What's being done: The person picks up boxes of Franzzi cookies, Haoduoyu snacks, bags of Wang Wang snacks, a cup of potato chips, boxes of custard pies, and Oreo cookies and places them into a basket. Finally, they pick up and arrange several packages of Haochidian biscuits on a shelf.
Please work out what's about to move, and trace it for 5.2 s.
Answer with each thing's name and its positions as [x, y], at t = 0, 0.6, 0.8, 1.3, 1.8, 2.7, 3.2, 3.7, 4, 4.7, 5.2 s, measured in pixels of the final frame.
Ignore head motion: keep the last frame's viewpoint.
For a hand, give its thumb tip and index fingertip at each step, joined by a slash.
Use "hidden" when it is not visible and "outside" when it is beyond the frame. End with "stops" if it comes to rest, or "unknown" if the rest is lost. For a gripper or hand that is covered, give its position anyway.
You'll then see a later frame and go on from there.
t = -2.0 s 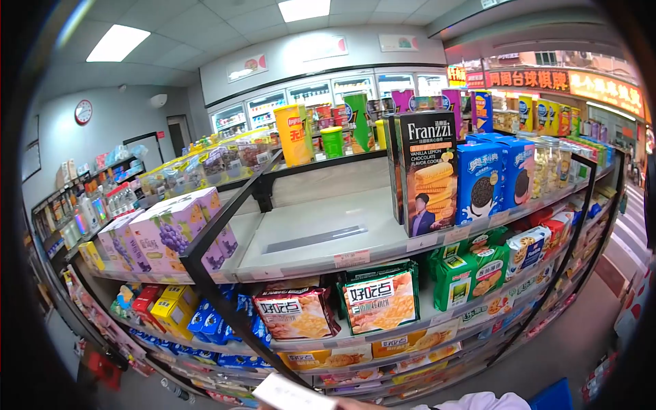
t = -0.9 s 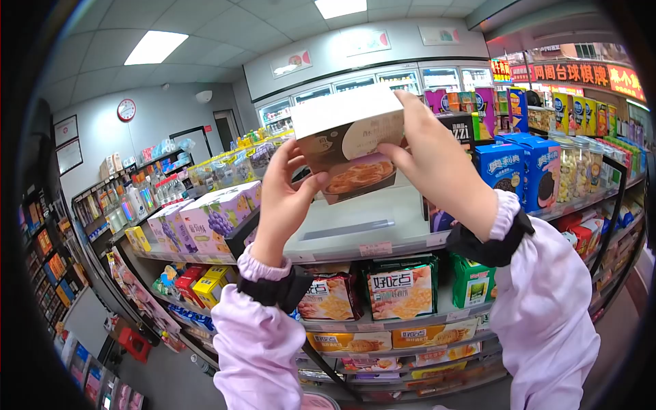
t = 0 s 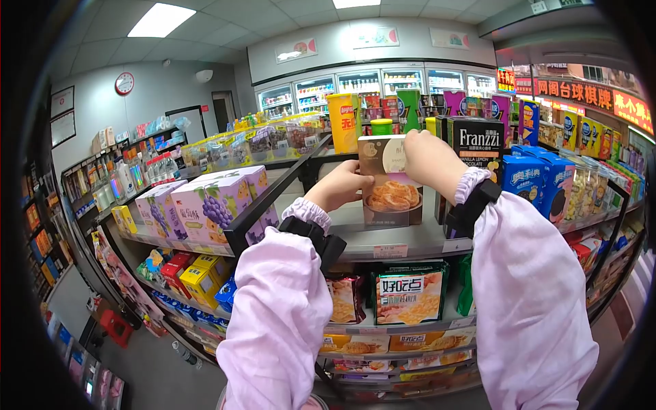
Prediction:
brown pastry box with orange circle: hidden hidden hidden hidden outside [252, 400] [290, 388] [365, 368] [378, 231] [398, 190] [401, 186]
left hand: [376, 179]/[375, 171] [386, 182]/[376, 174] [371, 184]/[355, 163] [336, 379]/[344, 362] outside [265, 409]/[237, 397] [306, 406]/[263, 384] [332, 396]/[301, 349] [338, 289]/[313, 222] [374, 201]/[371, 174] [352, 257]/[341, 227]
right hand: [413, 162]/[416, 149] [407, 153]/[407, 140] [411, 149]/[406, 132] [394, 357]/[386, 343] [372, 399]/[368, 390] [365, 402]/[363, 394] [309, 404]/[308, 379] [414, 379]/[396, 338] [461, 215]/[450, 156] [433, 175]/[434, 142] [451, 263]/[447, 212]

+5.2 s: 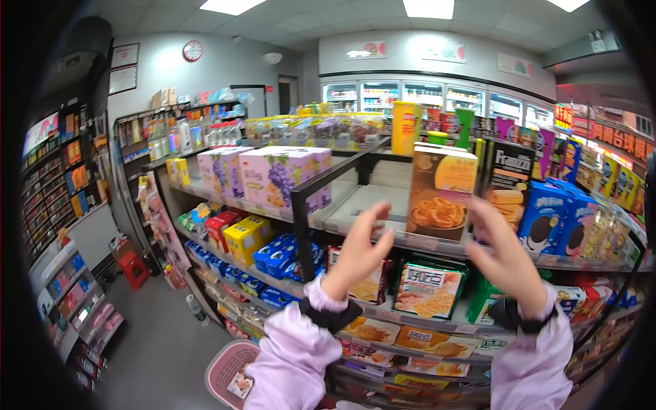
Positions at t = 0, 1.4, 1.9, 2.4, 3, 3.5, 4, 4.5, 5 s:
brown Franzzi cookie box: [242, 384] [250, 375] [251, 373] [259, 355] [298, 346] [342, 202] [376, 142] [384, 166] [386, 172]
left hand: [392, 234]/[388, 208] [252, 384]/[234, 377] [254, 382]/[238, 374] [264, 371]/[244, 353] [287, 371]/[273, 352] [312, 246]/[299, 207] [362, 158]/[355, 136] [373, 175]/[375, 162] [382, 171]/[374, 163]
right hand: [468, 251]/[473, 210] [369, 391]/[368, 384] [361, 391]/[360, 386] [323, 384]/[323, 375] [314, 351]/[319, 329] [392, 215]/[392, 157] [403, 124]/[402, 100] [402, 142]/[402, 133] [406, 146]/[407, 142]

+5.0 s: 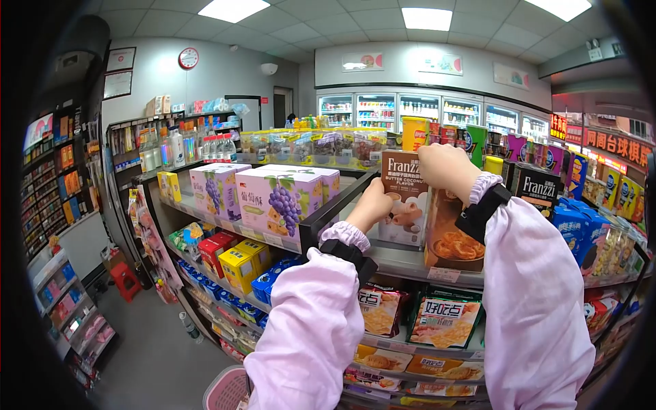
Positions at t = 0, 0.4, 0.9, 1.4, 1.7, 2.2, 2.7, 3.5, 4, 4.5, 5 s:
left hand: [397, 196]/[387, 186] [397, 200]/[384, 180] [412, 206]/[381, 182] [400, 208]/[396, 199] [399, 214]/[393, 206] [396, 207]/[393, 203] [395, 219]/[393, 203] [398, 209]/[397, 191] [398, 212]/[401, 193] [402, 212]/[400, 198] [399, 203]/[392, 184]
right hand: [428, 170]/[427, 166] [419, 168]/[427, 165] [420, 169]/[428, 161] [420, 166]/[422, 160] [428, 176]/[431, 167] [420, 166]/[427, 150] [425, 163]/[430, 151] [414, 168]/[421, 161] [416, 167]/[423, 159] [407, 161]/[422, 159] [409, 157]/[421, 142]

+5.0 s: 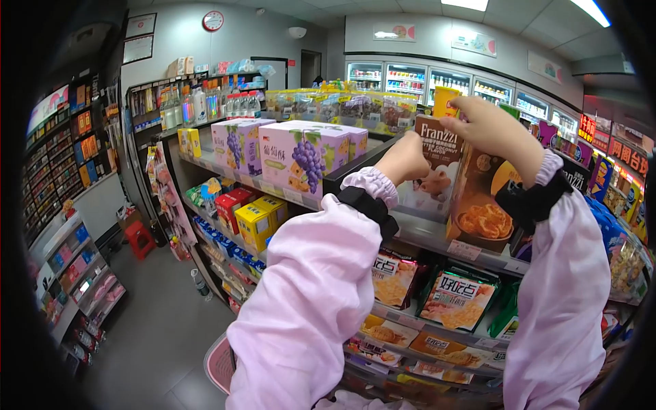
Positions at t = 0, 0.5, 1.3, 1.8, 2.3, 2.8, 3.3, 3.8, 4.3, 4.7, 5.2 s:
brown Franzzi cookie box: [244, 369] [244, 369] [244, 369] [251, 359] [250, 359] [252, 360] [267, 347] [313, 340] [396, 257] [433, 159] [432, 172]
left hand: [428, 170]/[422, 150] [377, 313]/[391, 287] [279, 381]/[278, 376] [253, 372]/[239, 367] [253, 373]/[240, 364] [255, 376]/[247, 366] [277, 374]/[260, 350] [307, 371]/[291, 343] [349, 301]/[348, 260] [400, 193]/[395, 155] [408, 188]/[409, 162]
right hand: [444, 121]/[456, 109] [425, 317]/[421, 287] [370, 388]/[370, 381] [365, 400]/[366, 396] [355, 402]/[355, 398] [345, 404]/[348, 400] [310, 379]/[315, 367] [331, 359]/[342, 338] [452, 297]/[468, 228] [483, 148]/[487, 106] [475, 143]/[478, 134]

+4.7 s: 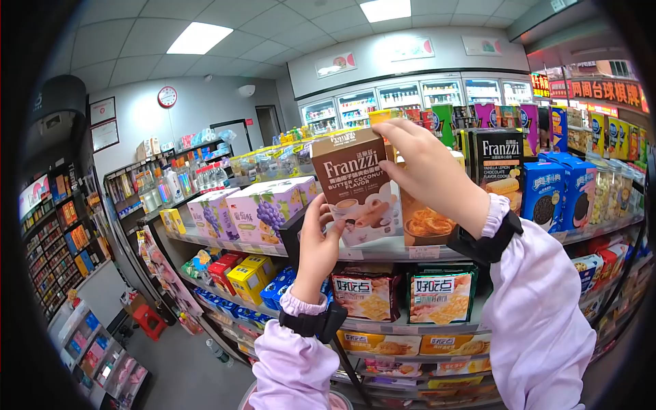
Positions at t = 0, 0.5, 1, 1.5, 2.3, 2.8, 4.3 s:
brown Franzzi cookie box: [358, 187] [371, 195] [374, 199] [373, 188] stops
green Haoduoyu snack box: [290, 409] [290, 409] [290, 409] [290, 409] [290, 409] outside [366, 258]
left hand: [342, 223]/[328, 193] [355, 216]/[351, 193] [359, 221]/[354, 201] [352, 347]/[355, 338] outside outside [353, 289]/[320, 238]
right hand: [388, 164]/[379, 128] [392, 159]/[394, 150] [389, 163]/[397, 149] [392, 304]/[381, 286] outside/[382, 408] outside [392, 245]/[373, 206]

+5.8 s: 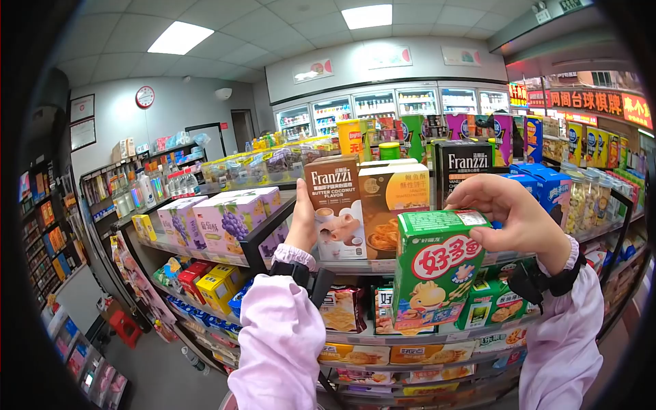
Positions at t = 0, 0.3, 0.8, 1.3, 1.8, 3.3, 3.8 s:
brown Franzzi cookie box: [336, 209] [337, 210] [351, 209] [353, 216] [355, 222] stops
green Haoduoyu snack box: [438, 269] [437, 264] [434, 249] [365, 210] [301, 213] [291, 215] [291, 215]
left hand: [298, 179]/[328, 181] [301, 179]/[330, 181] [315, 177]/[347, 182] [282, 171]/[296, 168] [269, 185]/[267, 177] [348, 398]/[346, 386] outside
right hand: [471, 236]/[453, 197] [471, 231]/[453, 193] [461, 216]/[445, 180] [390, 177]/[380, 151] [303, 194]/[297, 179] [424, 395]/[418, 387] outside

